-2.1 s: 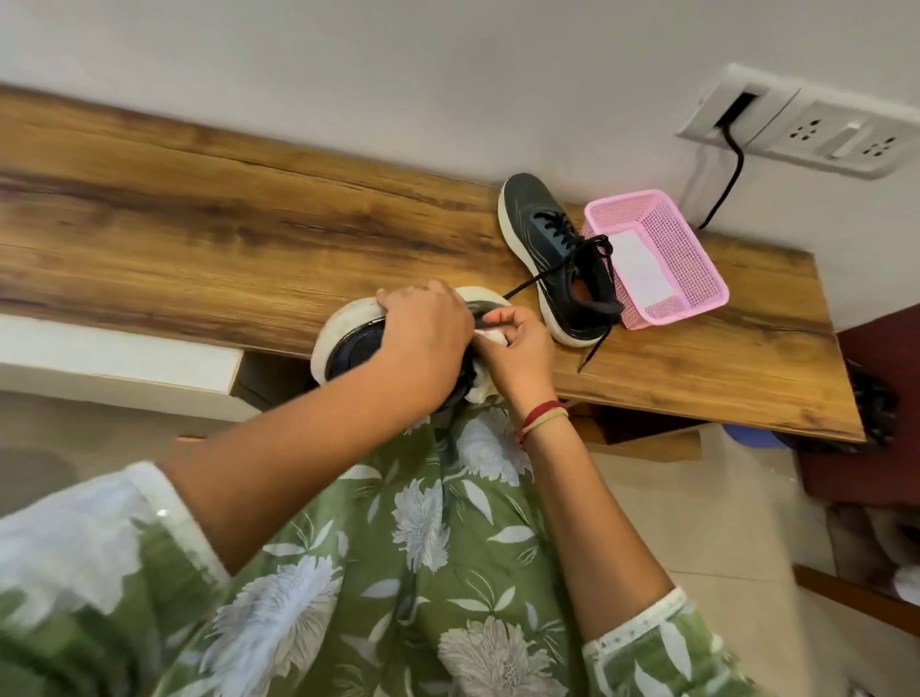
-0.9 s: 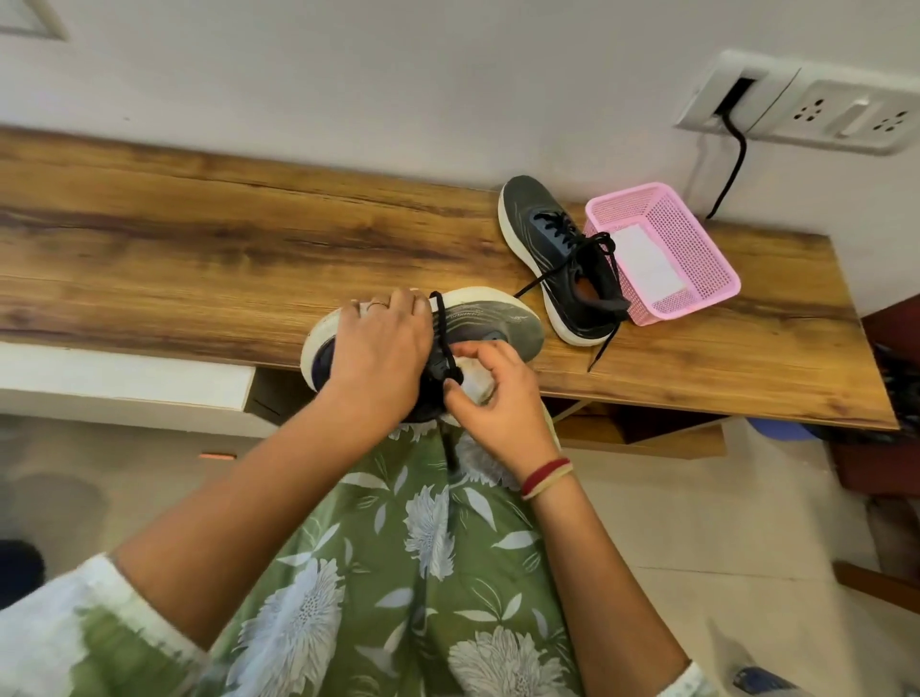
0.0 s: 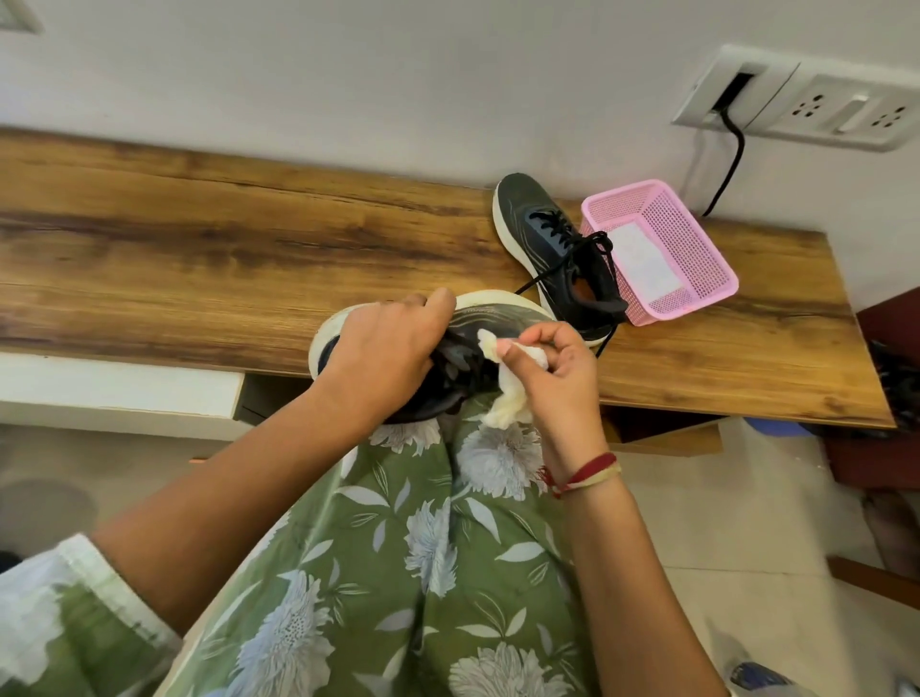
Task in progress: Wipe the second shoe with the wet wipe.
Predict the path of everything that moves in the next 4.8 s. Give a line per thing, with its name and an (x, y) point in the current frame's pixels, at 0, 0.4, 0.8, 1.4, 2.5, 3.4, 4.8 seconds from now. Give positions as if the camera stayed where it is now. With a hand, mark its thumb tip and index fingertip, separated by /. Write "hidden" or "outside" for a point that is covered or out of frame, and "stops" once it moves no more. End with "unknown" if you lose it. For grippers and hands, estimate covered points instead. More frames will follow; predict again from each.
dark grey sneaker with white sole: (438, 356) (452, 341) (438, 335) stops
white wet wipe: (509, 378) (507, 345) (476, 346) (465, 338) (469, 341) (487, 335) (510, 310)
left hand: (405, 336)/(426, 311) (409, 353)/(427, 320) (432, 341)/(416, 335) (428, 337)/(416, 322) (433, 344)/(417, 326) (447, 343)/(416, 329) (402, 333)/(423, 297)
right hand: (498, 345)/(517, 339) (505, 312)/(517, 304) (454, 328)/(452, 322) (452, 327)/(442, 324) (453, 328)/(448, 331) (484, 319)/(476, 323) (496, 298)/(515, 288)

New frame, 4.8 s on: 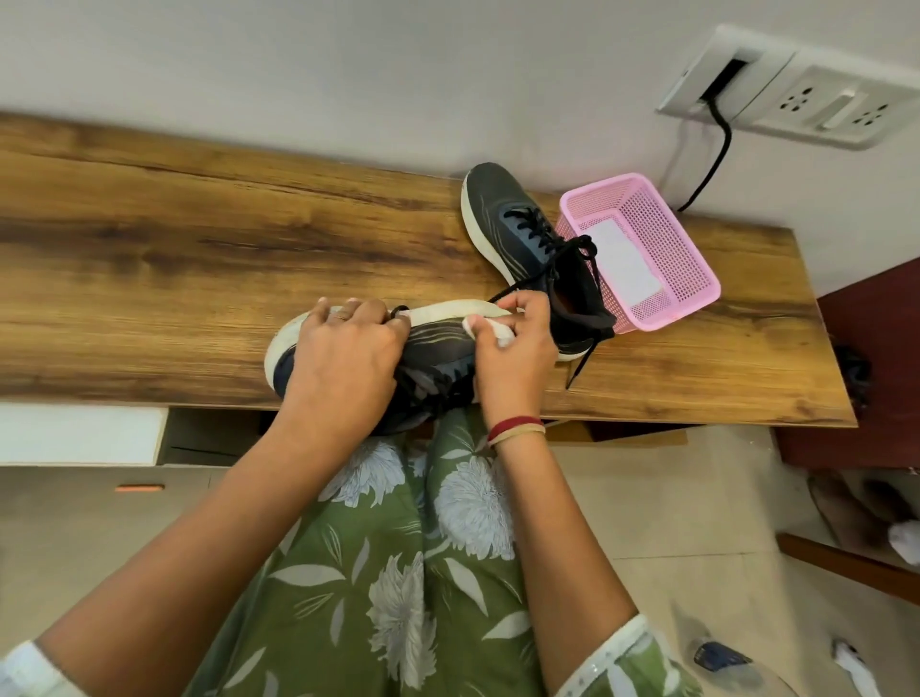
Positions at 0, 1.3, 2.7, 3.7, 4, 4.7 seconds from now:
white wet wipe: (489, 332) (522, 337) (469, 331) (481, 329) (473, 326) (457, 333)
left hand: (362, 364)/(386, 317) (360, 379)/(384, 325) (348, 375)/(368, 335) (352, 374)/(368, 337) (367, 348)/(381, 313) (363, 339)/(379, 304)
right hand: (472, 318)/(494, 306) (504, 309)/(531, 310) (460, 323)/(486, 323) (459, 326)/(480, 323) (459, 319)/(480, 315) (443, 328)/(469, 321)

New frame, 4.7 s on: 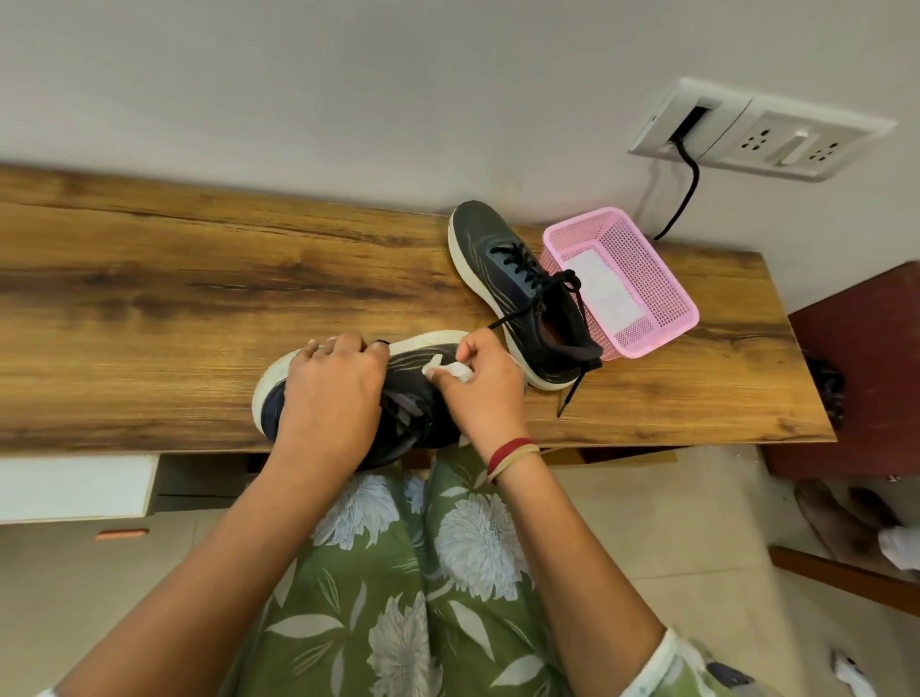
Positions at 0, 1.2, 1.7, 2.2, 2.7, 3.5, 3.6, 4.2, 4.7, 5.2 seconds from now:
dark grey sneaker with white sole: (392, 398) (374, 366) (363, 374) stops
white wet wipe: (450, 371) (449, 351) (458, 339) (459, 323) (447, 332) (425, 331) (452, 328) (428, 329) (422, 324) (421, 322)
left hand: (358, 380)/(372, 345) (316, 346)/(325, 324) (323, 373)/(342, 331) (428, 392)/(417, 320) (432, 405)/(415, 320) (429, 399)/(411, 321) stops
right hand: (436, 366)/(461, 359) (437, 323)/(454, 317) (451, 328)/(453, 314) (460, 317)/(452, 303) (465, 338)/(458, 338) (432, 327)/(426, 329) (462, 323)/(455, 325) (432, 323)/(429, 323) (421, 320)/(418, 321) (421, 313)/(419, 313)

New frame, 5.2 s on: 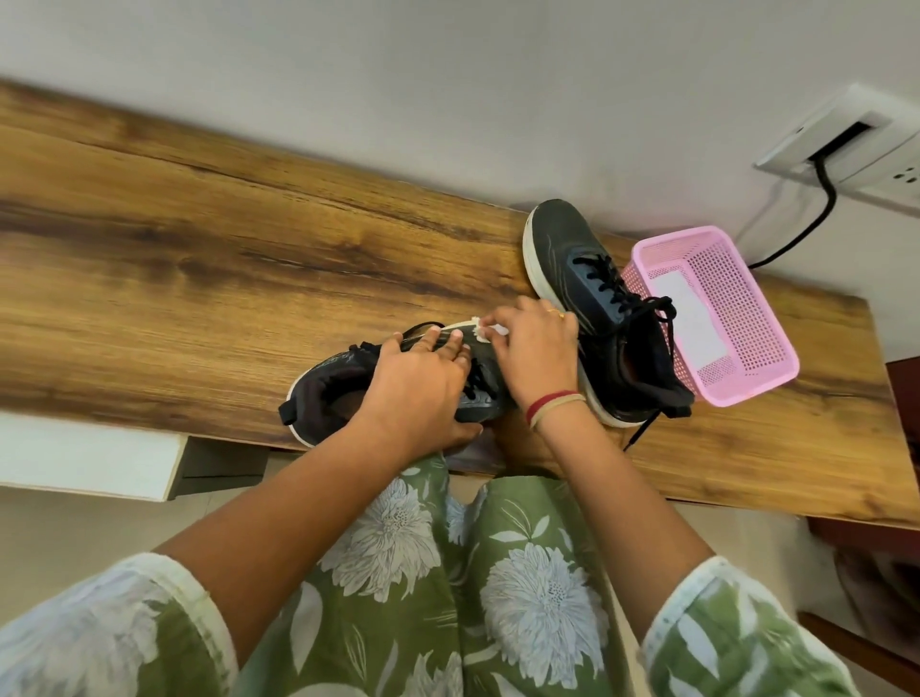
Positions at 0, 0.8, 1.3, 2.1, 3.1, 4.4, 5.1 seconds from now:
white wet wipe: (486, 331) (493, 338) (495, 328) (542, 336) (531, 338) (498, 333) (508, 329)
right hand: (488, 321)/(484, 320) (493, 333)/(494, 332) (492, 325)/(492, 325) (546, 331)/(540, 329) (545, 332)/(528, 331) (508, 317)/(489, 323) (519, 330)/(516, 335)

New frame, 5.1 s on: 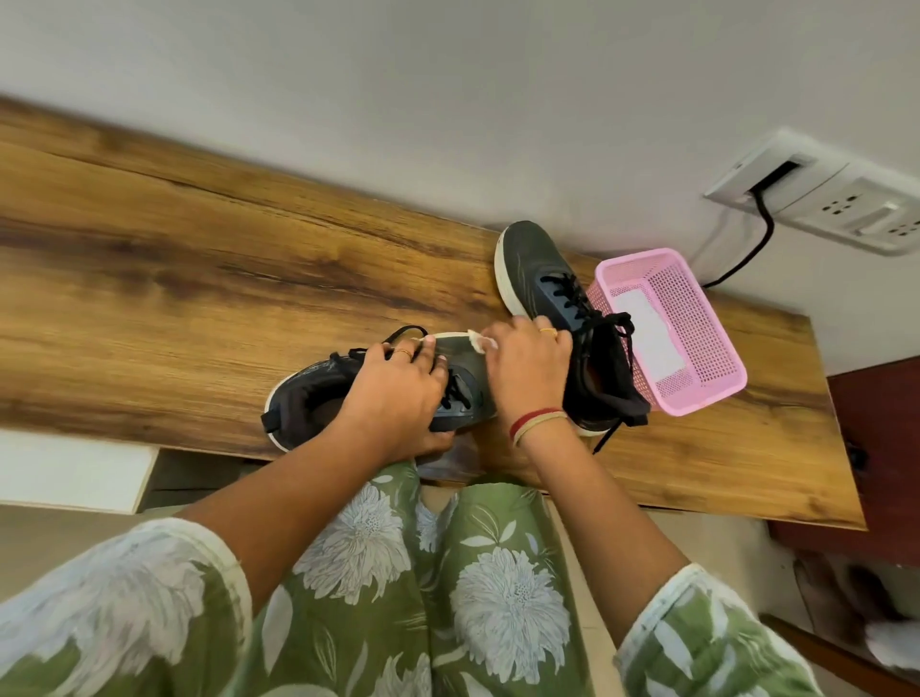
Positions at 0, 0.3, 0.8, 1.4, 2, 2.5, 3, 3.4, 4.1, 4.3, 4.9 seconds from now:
dark grey sneaker with white sole: (397, 391) (398, 391) (403, 395) (406, 409) (383, 392) (422, 367) (420, 375) (414, 355) (416, 364) (413, 368) (403, 376)
white wet wipe: (479, 342) (459, 348) (547, 396) (533, 469) (535, 520) (578, 550) (579, 558) (575, 532) (564, 481) (552, 470) (523, 425)
left hand: (461, 425)/(445, 343) (463, 423)/(447, 343) (365, 362)/(334, 330) (297, 422)/(308, 385) (284, 414)/(289, 380) (476, 448)/(465, 439) (563, 386)/(514, 371) (474, 424)/(458, 357) (495, 343)/(440, 361) (498, 336)/(439, 352) (495, 368)/(447, 358)
right hand: (489, 342)/(487, 347) (479, 359)/(479, 359) (552, 371)/(551, 372) (539, 420)/(541, 423) (552, 477)/(543, 463) (599, 511)/(592, 504) (599, 527)/(590, 508) (585, 509)/(590, 492) (570, 454)/(579, 441) (561, 438)/(570, 433) (521, 406)/(516, 412)

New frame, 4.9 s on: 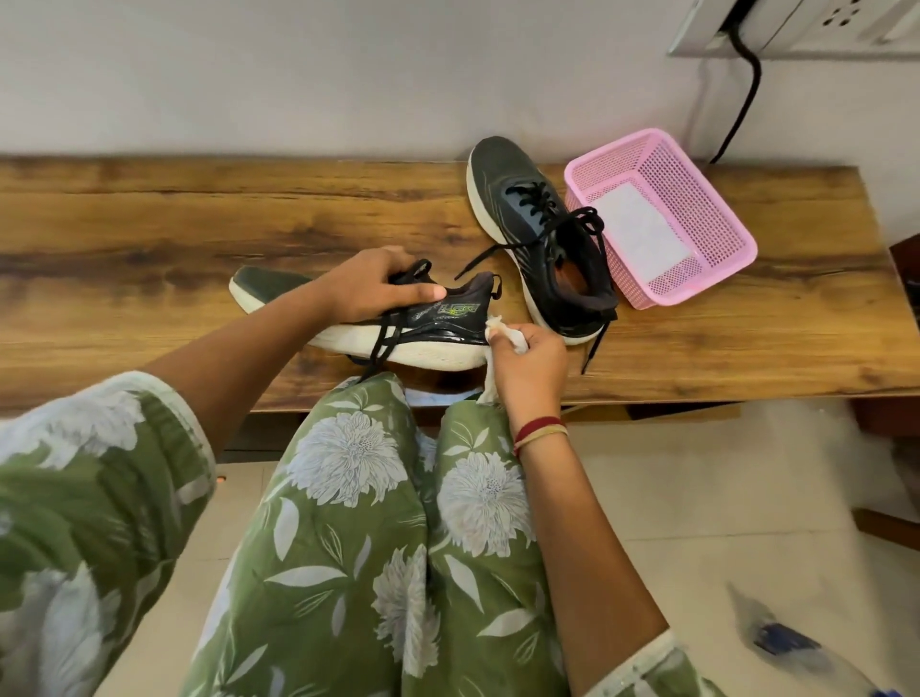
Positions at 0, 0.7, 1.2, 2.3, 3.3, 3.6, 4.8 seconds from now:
dark grey sneaker with white sole: (374, 316) (371, 318) (368, 320) (368, 324) (359, 343) (362, 345) (365, 350)
white wet wipe: (502, 342) (487, 338) (449, 331) (456, 330) (429, 339) (415, 349) (434, 331)
left hand: (451, 290)/(419, 294) (442, 287)/(421, 295) (441, 287)/(417, 295) (438, 287)/(409, 300) (424, 311)/(416, 313) (427, 314)/(416, 330) (424, 307)/(414, 328)
right hand: (495, 324)/(494, 331) (475, 325)/(476, 337) (438, 326)/(442, 335) (443, 321)/(442, 316) (414, 334)/(419, 334) (400, 345)/(401, 348) (419, 321)/(426, 328)

